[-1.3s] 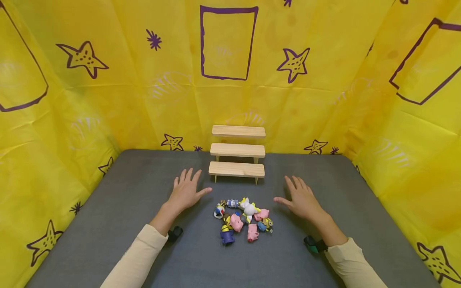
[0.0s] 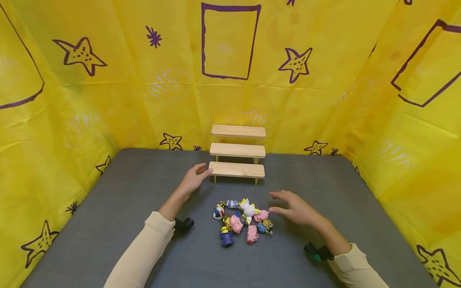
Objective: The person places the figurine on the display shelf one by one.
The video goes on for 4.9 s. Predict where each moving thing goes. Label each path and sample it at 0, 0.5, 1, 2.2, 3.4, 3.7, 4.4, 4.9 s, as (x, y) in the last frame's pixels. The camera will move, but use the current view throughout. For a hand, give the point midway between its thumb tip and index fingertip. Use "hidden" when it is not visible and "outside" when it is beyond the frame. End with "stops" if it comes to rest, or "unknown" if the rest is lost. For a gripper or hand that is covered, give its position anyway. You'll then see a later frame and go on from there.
small yellow and blue minion figurine: (265, 226) (265, 226) (264, 226) (265, 224) (261, 234) (262, 236) (269, 201) (266, 183)
right hand: (268, 204) (266, 221) (267, 230) (265, 228) (259, 239) (261, 241) (265, 204) (263, 185)

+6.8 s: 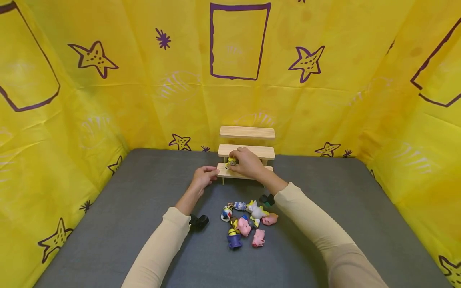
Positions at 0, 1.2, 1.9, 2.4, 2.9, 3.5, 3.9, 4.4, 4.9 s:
pink pig figurine: (269, 219) (269, 219) (269, 219) (269, 219) (269, 219) (270, 218) (270, 218) (273, 218) (279, 214)
right hand: (227, 163) (221, 165) (226, 163) (246, 182) (265, 207) (266, 221) (267, 221) (268, 221) (274, 217)

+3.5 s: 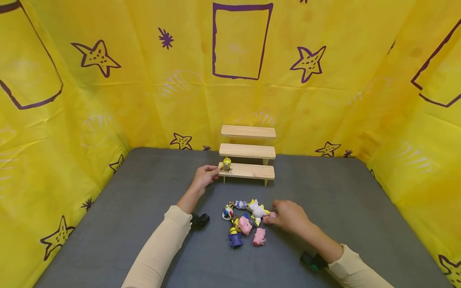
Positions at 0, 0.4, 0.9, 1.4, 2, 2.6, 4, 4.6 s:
pink pig figurine: (271, 217) (271, 217) (274, 217) (280, 213) (283, 197) (271, 178) (239, 167) (239, 168)
right hand: (267, 220) (268, 220) (269, 220) (275, 216) (280, 197) (269, 179) (236, 169) (239, 166)

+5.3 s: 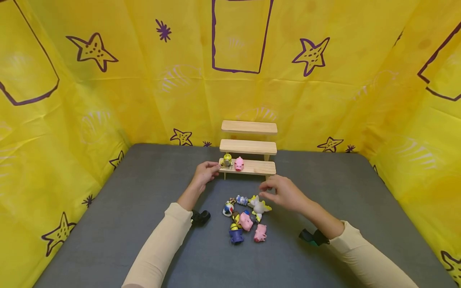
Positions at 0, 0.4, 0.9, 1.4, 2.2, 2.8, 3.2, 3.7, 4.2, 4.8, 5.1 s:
pink pig figurine: (260, 233) (260, 233) (260, 234) (260, 235) (261, 237) (264, 237) (266, 225) (270, 196) (267, 178) (257, 165) (254, 165)
right hand: (257, 195) (261, 224) (258, 238) (257, 239) (258, 241) (259, 241) (262, 228) (268, 200) (264, 180) (254, 167) (250, 167)

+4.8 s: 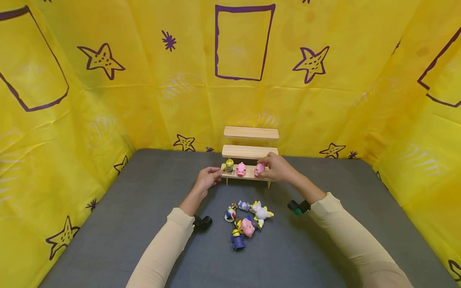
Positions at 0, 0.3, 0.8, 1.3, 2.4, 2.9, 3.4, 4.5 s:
right hand: (256, 171) (252, 172) (251, 171) (252, 171) (266, 213) (264, 219) (264, 217) (263, 211)

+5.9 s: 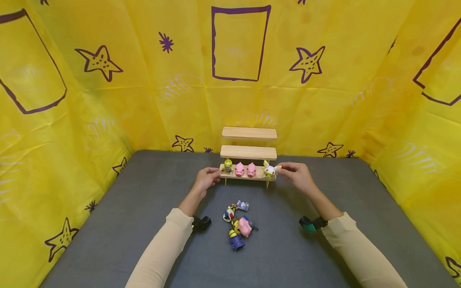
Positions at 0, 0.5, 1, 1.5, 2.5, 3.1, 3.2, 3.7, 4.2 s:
right hand: (275, 169) (272, 162) (271, 161) (271, 163) (284, 159) (268, 170) (263, 174) (244, 192) (242, 207)

